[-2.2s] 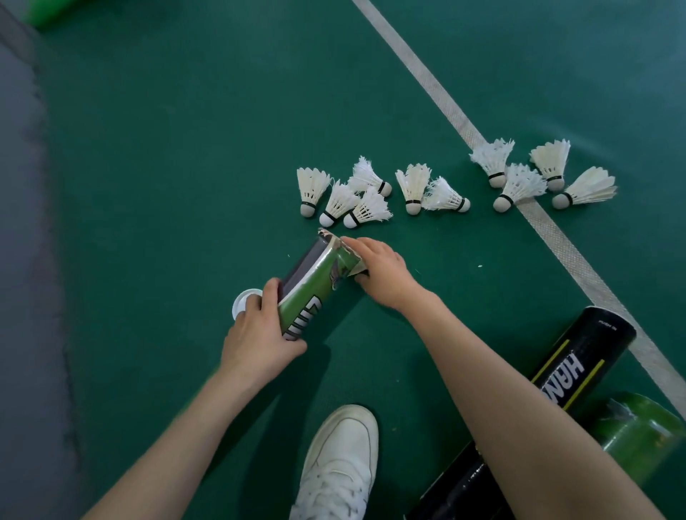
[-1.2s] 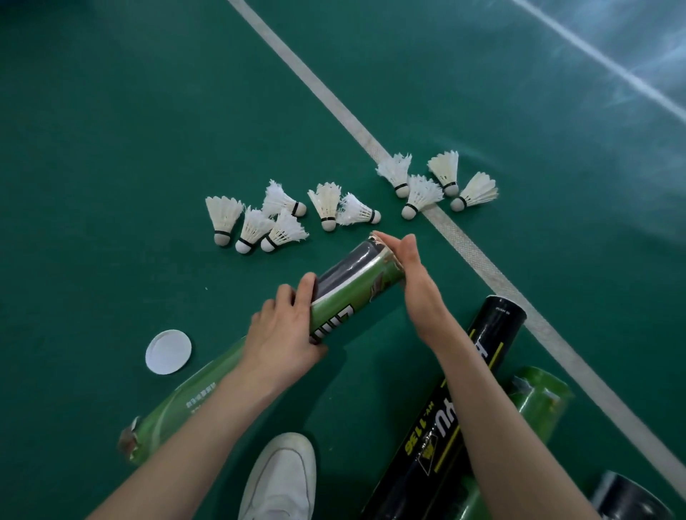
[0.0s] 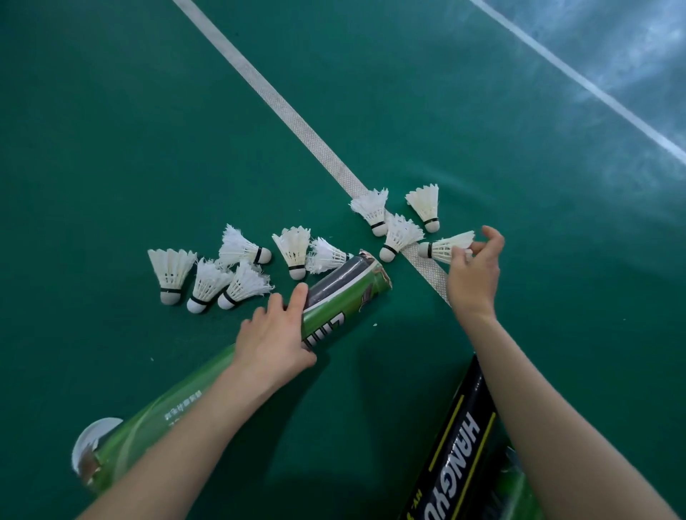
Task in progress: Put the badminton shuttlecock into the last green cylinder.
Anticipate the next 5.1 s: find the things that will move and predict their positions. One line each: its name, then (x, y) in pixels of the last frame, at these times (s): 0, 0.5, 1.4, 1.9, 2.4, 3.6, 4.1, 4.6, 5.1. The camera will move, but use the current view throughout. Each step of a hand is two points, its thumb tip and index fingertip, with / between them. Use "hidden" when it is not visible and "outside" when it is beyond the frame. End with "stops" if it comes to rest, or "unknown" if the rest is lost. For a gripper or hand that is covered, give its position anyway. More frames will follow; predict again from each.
green shuttlecock tube with white lettering: (244, 366) (242, 422) (219, 401) (225, 415) (260, 432) (254, 350) (243, 383) (256, 446) (251, 450)
white feather shuttlecock: (447, 249) (396, 309) hidden hidden hidden hidden hidden hidden hidden
white feather shuttlecock: (400, 237) (400, 237) (393, 238) (399, 271) (405, 312) hidden hidden hidden hidden
white feather shuttlecock: (426, 206) (426, 206) (426, 206) (426, 206) (426, 206) (421, 200) (435, 225) (412, 312) (421, 330)
left hand: (311, 349)/(303, 280) (317, 412)/(311, 330) (294, 377)/(281, 304) (300, 392)/(284, 317) (328, 420)/(320, 336) (320, 333)/(307, 267) (315, 356)/(297, 283) (330, 429)/(319, 340) (330, 430)/(315, 340)
right hand: (461, 247)/(476, 230) (407, 298)/(393, 284) (389, 245)/(398, 211) (414, 273)/(410, 275) (415, 317)/(406, 321) (424, 223)/(418, 184) (428, 235)/(438, 232) (420, 317)/(401, 322) (450, 313)/(398, 282)

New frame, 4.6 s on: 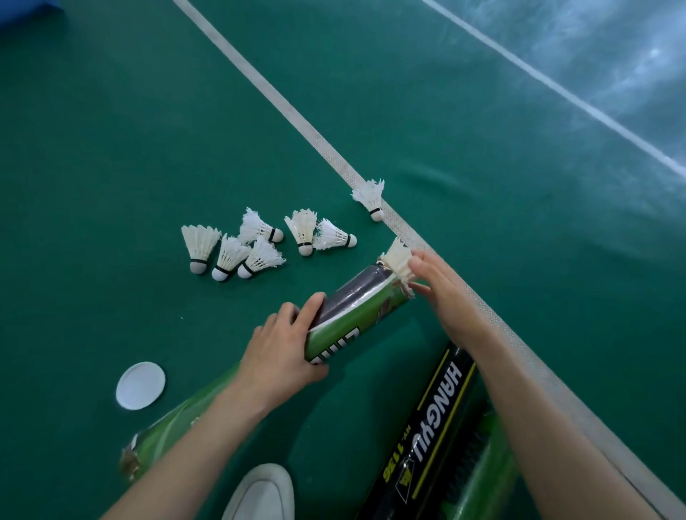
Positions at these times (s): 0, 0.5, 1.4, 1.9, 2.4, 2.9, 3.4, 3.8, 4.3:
green shuttlecock tube with white lettering: (270, 367) (267, 368) (233, 335) (227, 350) (240, 376) (218, 393) (190, 383) (204, 381) (247, 372)
white feather shuttlecock: (371, 198) (371, 198) (363, 194) (379, 210) (365, 262) hidden hidden hidden hidden
white feather shuttlecock: (334, 236) (334, 236) (334, 236) (334, 236) (334, 236) (334, 236) (322, 238) (355, 250) (377, 263)
left hand: (331, 359)/(323, 286) (331, 358)/(319, 284) (294, 319)/(279, 260) (290, 329)/(276, 267) (307, 358)/(292, 286) (293, 369)/(284, 300) (262, 357)/(241, 292) (275, 356)/(254, 292) (312, 366)/(298, 292)
right hand: (402, 260)/(390, 271) (420, 242)/(385, 232) (357, 208)/(366, 172) (373, 218)/(382, 221) (365, 245)/(354, 239) (361, 258)/(333, 257) (333, 247)/(314, 215) (348, 254)/(358, 260) (378, 260)/(375, 269)

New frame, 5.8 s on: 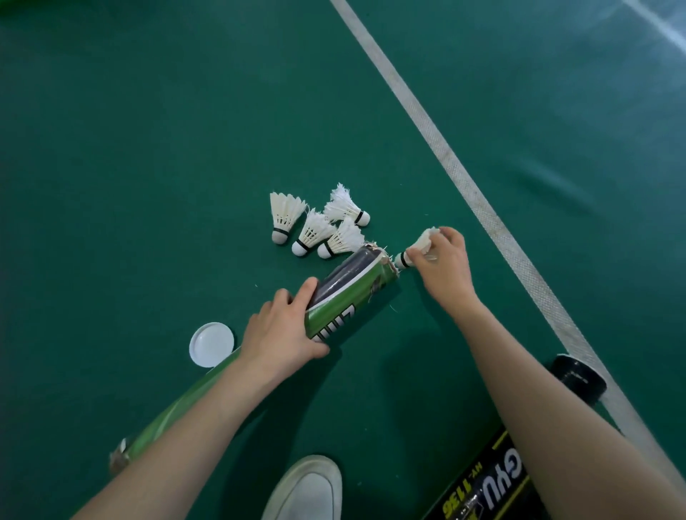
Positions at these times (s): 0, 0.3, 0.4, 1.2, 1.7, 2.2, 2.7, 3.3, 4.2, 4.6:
green shuttlecock tube with white lettering: (257, 357) (289, 361) (296, 365) (283, 374) (198, 377) (226, 372) (299, 376) (296, 369) (220, 350) (237, 346)
white feather shuttlecock: (417, 250) (466, 275) (468, 280) hidden hidden hidden hidden hidden hidden hidden
white feather shuttlecock: (342, 240) (342, 240) (342, 240) (342, 240) (344, 239) (403, 273) (448, 275) hidden hidden hidden
white feather shuttlecock: (346, 207) (346, 207) (346, 207) (346, 207) (346, 207) (346, 207) (346, 207) (346, 207) (342, 204) (416, 229)
left hand: (333, 342)/(314, 270) (365, 360)/(356, 282) (370, 365)/(364, 286) (357, 375)/(358, 297) (277, 360)/(255, 287) (302, 360)/(292, 289) (368, 379)/(361, 296) (369, 370)/(362, 289) (288, 337)/(260, 269) (304, 335)/(286, 266)
right hand: (414, 248)/(422, 246) (461, 268)/(459, 265) (464, 273)/(463, 262) (443, 274)/(414, 265) (350, 239)/(362, 214) (412, 263)/(413, 266) (454, 281)/(450, 260) (462, 286)/(431, 261) (361, 223)/(336, 191) (407, 231)/(414, 234)

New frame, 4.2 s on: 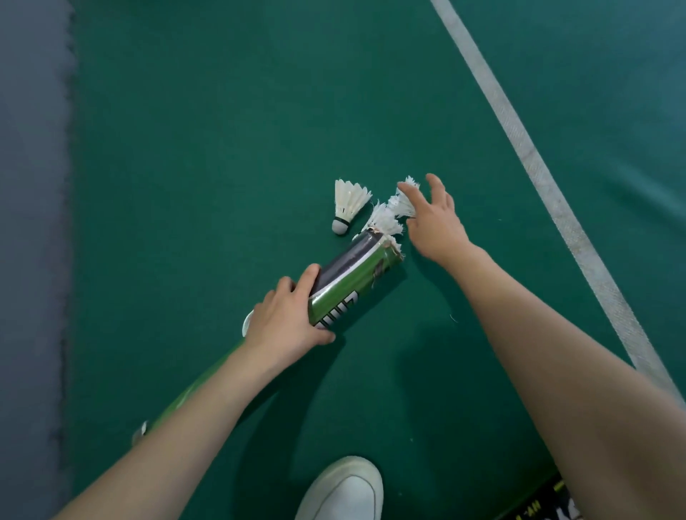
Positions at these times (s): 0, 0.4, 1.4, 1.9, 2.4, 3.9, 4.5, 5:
green shuttlecock tube with white lettering: (270, 337) (288, 335) (391, 397) (405, 405) (400, 393) (215, 359) (309, 363) (323, 370)
white feather shuttlecock: (405, 198) (485, 235) (599, 369) (622, 391) (615, 390) hidden hidden hidden
white feather shuttlecock: (379, 221) (379, 221) (379, 221) (379, 221) (379, 221) (378, 234) (489, 298) (532, 325)
left hand: (338, 333)/(317, 259) (356, 334)/(344, 260) (456, 413)/(481, 333) (466, 428)/(495, 347) (443, 422)/(480, 350) (295, 338)/(280, 269) (378, 364)/(385, 287) (388, 377)/(401, 299)
right hand: (425, 222)/(402, 185) (477, 236)/(482, 240) (634, 383)/(632, 341) outside/(654, 357) outside/(650, 353) (385, 235)/(401, 210) (515, 299)/(508, 269) (594, 333)/(571, 277)

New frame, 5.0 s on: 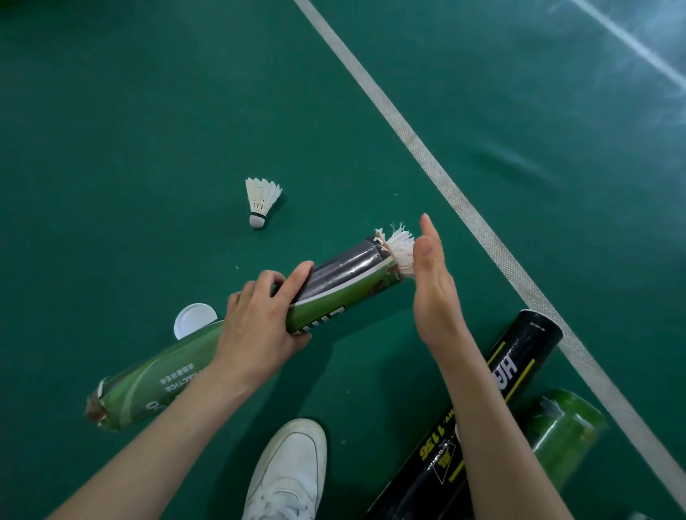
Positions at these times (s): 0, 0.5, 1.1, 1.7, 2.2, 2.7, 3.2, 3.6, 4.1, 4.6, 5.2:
green shuttlecock tube with white lettering: (247, 333) (234, 336) (138, 361) (190, 345) (250, 349) (234, 357) (168, 380) (101, 403) (150, 393) (249, 357) (261, 355)
white feather shuttlecock: (260, 201) (260, 201) (259, 199) (360, 227) (385, 254) hidden hidden hidden hidden hidden hidden
round white tube lid: (195, 322) (195, 322) (195, 322) (195, 322) (195, 322) (195, 322) (197, 321) (199, 321) (341, 274) (386, 265) (405, 274)
left hand: (309, 330)/(306, 259) (298, 324)/(288, 257) (216, 331)/(189, 269) (263, 326)/(251, 260) (312, 343)/(304, 270) (300, 345)/(293, 273) (235, 350)/(200, 285) (164, 360)/(107, 307) (229, 357)/(203, 294) (318, 348)/(312, 277) (328, 345)/(324, 274)
right hand: (425, 235)/(422, 209) (394, 216)/(374, 212) (255, 197)/(262, 164) (375, 215)/(373, 201) (402, 242)/(389, 233) (388, 241)/(374, 222) (291, 288)/(294, 273) (202, 339)/(198, 313) (335, 276)/(337, 284) (393, 270)/(389, 281) (386, 278)/(390, 255)

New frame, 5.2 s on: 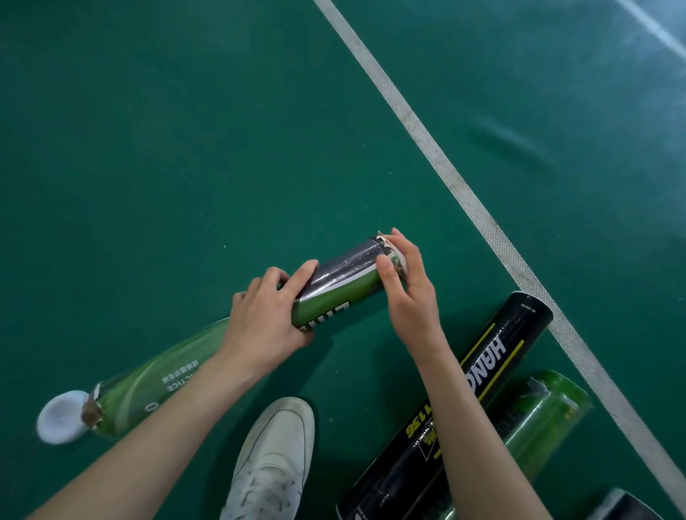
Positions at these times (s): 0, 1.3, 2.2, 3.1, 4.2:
green shuttlecock tube with white lettering: (247, 335) (236, 283) (385, 207) (478, 266) (474, 278)
left hand: (315, 325)/(312, 253) (311, 286)/(326, 242) (443, 198)/(359, 131) (504, 312)/(488, 189) (538, 294)/(511, 156)
right hand: (375, 257)/(379, 233) (352, 303)/(351, 247) (396, 318)/(422, 269) (607, 165)/(596, 88) (582, 193)/(549, 154)

